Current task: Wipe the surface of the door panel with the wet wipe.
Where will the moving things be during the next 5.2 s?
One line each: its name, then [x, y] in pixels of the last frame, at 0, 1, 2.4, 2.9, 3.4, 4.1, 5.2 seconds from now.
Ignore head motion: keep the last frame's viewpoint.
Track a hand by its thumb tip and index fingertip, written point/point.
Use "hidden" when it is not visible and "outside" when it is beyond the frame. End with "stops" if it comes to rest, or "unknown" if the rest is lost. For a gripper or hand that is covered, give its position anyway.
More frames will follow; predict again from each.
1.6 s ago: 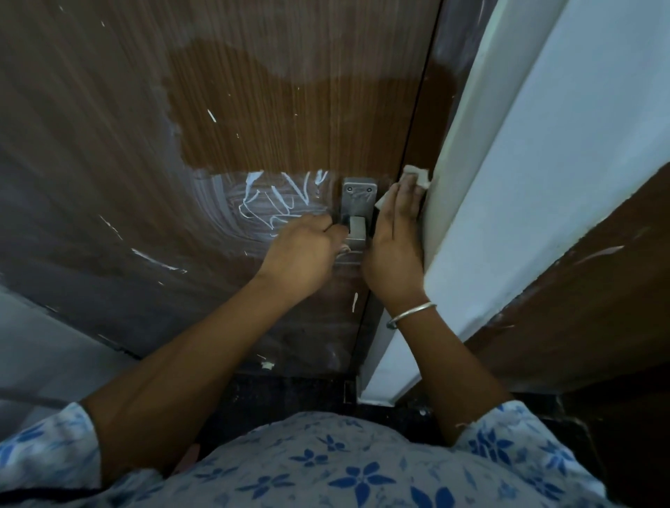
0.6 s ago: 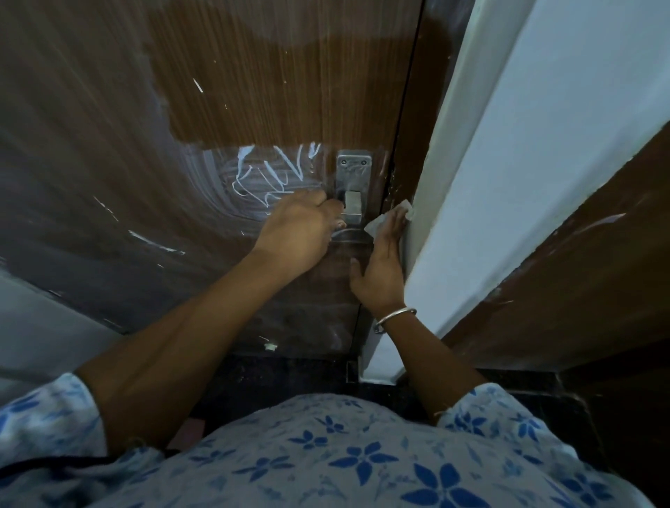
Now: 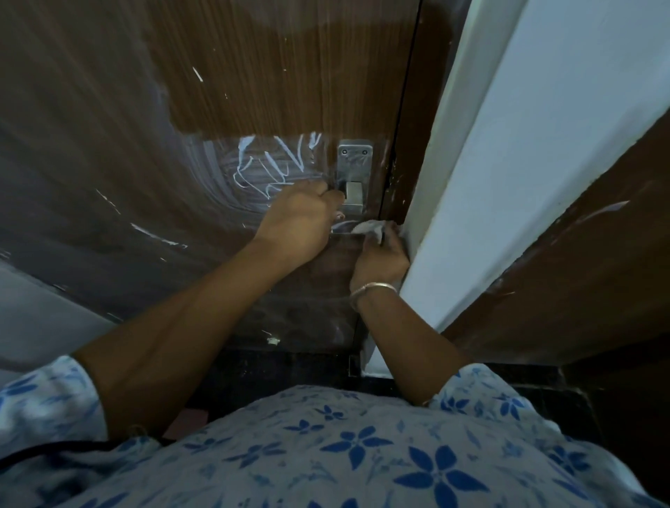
white wet wipe: [371, 228] [381, 232] [389, 141] [384, 183] [369, 221] [356, 238] [327, 221]
left hand: [333, 207]/[333, 197] [318, 210]/[336, 187] [324, 212]/[336, 194] [325, 208]/[336, 190] [294, 227]/[288, 187] [294, 262]/[275, 217] [294, 277]/[274, 229]
right hand: [382, 237]/[390, 232] [368, 231]/[366, 231] [380, 144]/[385, 144] [375, 183]/[382, 181] [364, 217]/[364, 218] [352, 234]/[356, 237] [324, 220]/[325, 227]

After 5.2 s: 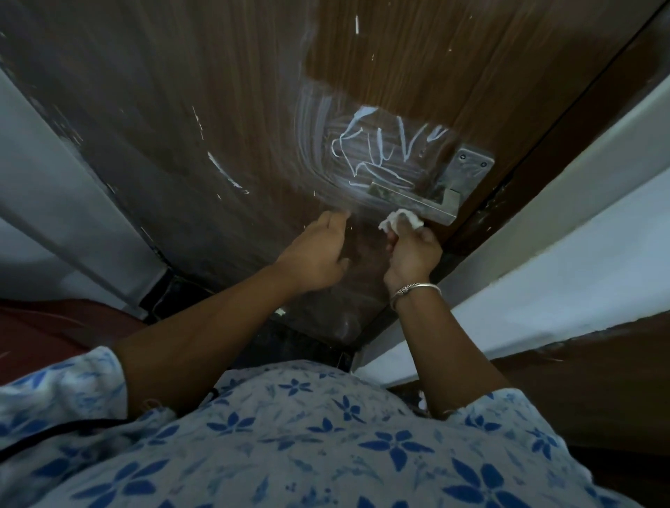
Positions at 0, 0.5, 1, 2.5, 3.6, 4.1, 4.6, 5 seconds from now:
white wet wipe: [401, 220] [392, 213] [378, 199] [350, 188] [326, 205] [313, 203] [304, 169] [301, 165]
left hand: [349, 262]/[346, 208] [343, 255]/[336, 206] [337, 243]/[331, 199] [320, 227]/[317, 199] [301, 218]/[293, 192] [293, 215]/[284, 187] [300, 183]/[303, 178] [299, 168]/[305, 174]
right hand: [397, 217]/[398, 225] [387, 213]/[387, 215] [377, 199]/[378, 202] [346, 187]/[344, 194] [320, 205]/[321, 211] [312, 198]/[320, 205] [309, 181]/[311, 179] [309, 187]/[308, 171]

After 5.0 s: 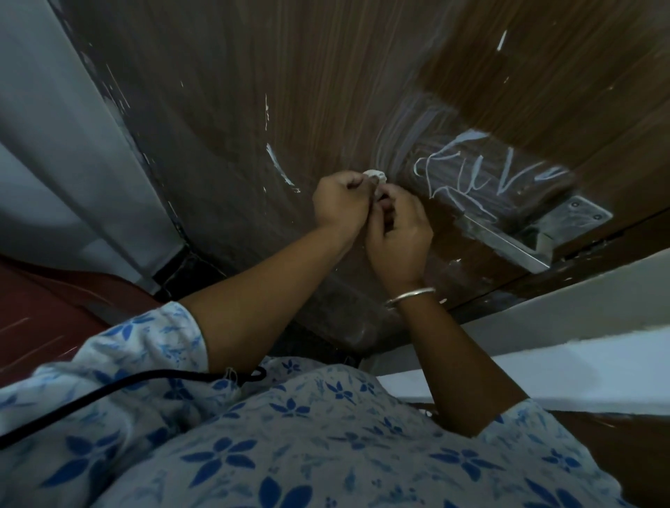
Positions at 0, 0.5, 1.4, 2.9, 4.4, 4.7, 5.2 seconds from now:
white wet wipe: [375, 178] [410, 102] [464, 4] [385, 171] [466, 215] [491, 231] [491, 228]
left hand: [371, 180]/[375, 188] [407, 95]/[411, 109] outside/[450, 24] [383, 171]/[384, 178] [423, 190]/[436, 189] [417, 182]/[430, 186] [413, 191]/[424, 192]
right hand: [382, 204]/[383, 187] [419, 191]/[423, 158] [431, 177]/[439, 153] [385, 232]/[394, 212] [442, 230]/[448, 221] [469, 243]/[475, 238] [479, 236]/[479, 231]

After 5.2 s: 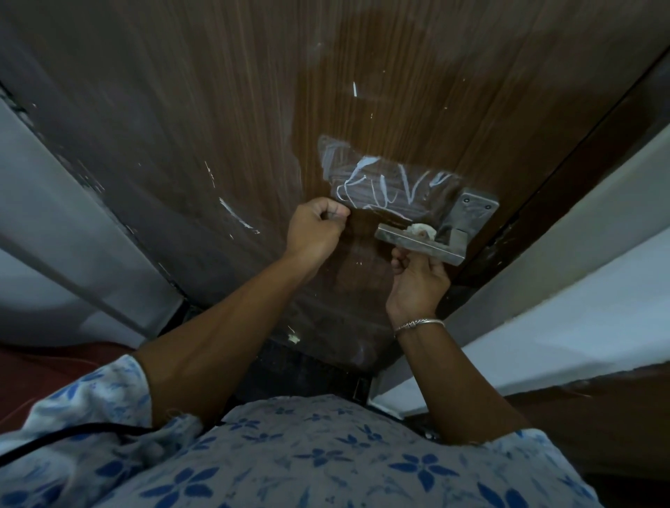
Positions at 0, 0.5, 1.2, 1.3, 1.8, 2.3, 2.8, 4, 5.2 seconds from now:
white wet wipe: [421, 231] [394, 221] [363, 214] [382, 216] [341, 203] [328, 194] [319, 169] [347, 147] [421, 170]
left hand: [342, 214]/[350, 213] [327, 220]/[337, 215] [311, 224]/[321, 217] [307, 222]/[316, 215] [311, 220]/[317, 213] [303, 213]/[311, 206] [297, 203]/[303, 196] [278, 195]/[275, 177] [312, 189]/[312, 174]
right hand: [413, 241]/[411, 236] [396, 224]/[386, 227] [368, 213]/[355, 223] [383, 216]/[372, 222] [345, 205]/[333, 213] [328, 193]/[316, 205] [320, 171]/[306, 180] [350, 147]/[335, 161] [419, 163]/[434, 192]

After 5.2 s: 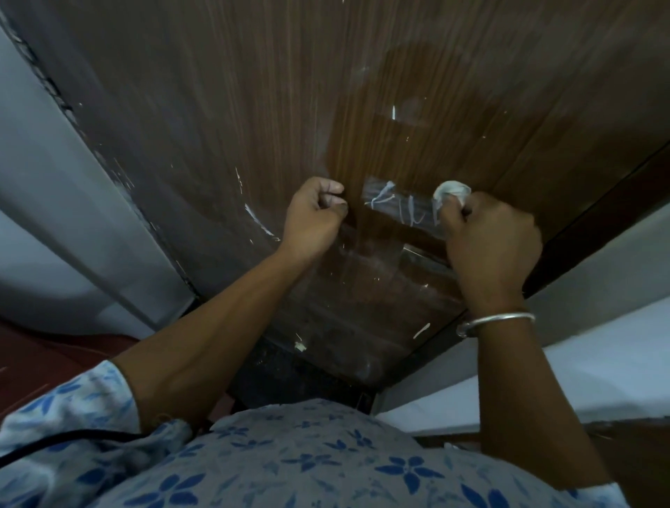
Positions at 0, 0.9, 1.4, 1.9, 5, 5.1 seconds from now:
white wet wipe: [451, 194] [455, 202] [428, 197] [394, 186] hidden [410, 219]
left hand: [339, 204]/[341, 189] [364, 210]/[367, 196] [348, 208]/[351, 195] [336, 209]/[338, 195] unknown
right hand: [450, 188]/[462, 216] [453, 203]/[464, 224] [432, 205]/[441, 222] [393, 191]/[405, 207] unknown

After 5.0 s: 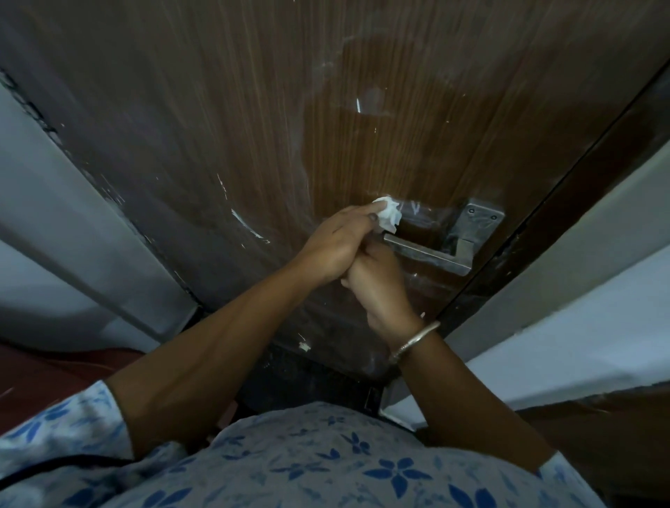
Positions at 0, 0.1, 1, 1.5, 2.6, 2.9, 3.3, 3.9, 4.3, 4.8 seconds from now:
white wet wipe: hidden [388, 209] [405, 200] [429, 201] [412, 202] [410, 222] [365, 195] [439, 218] [456, 201] [461, 201]

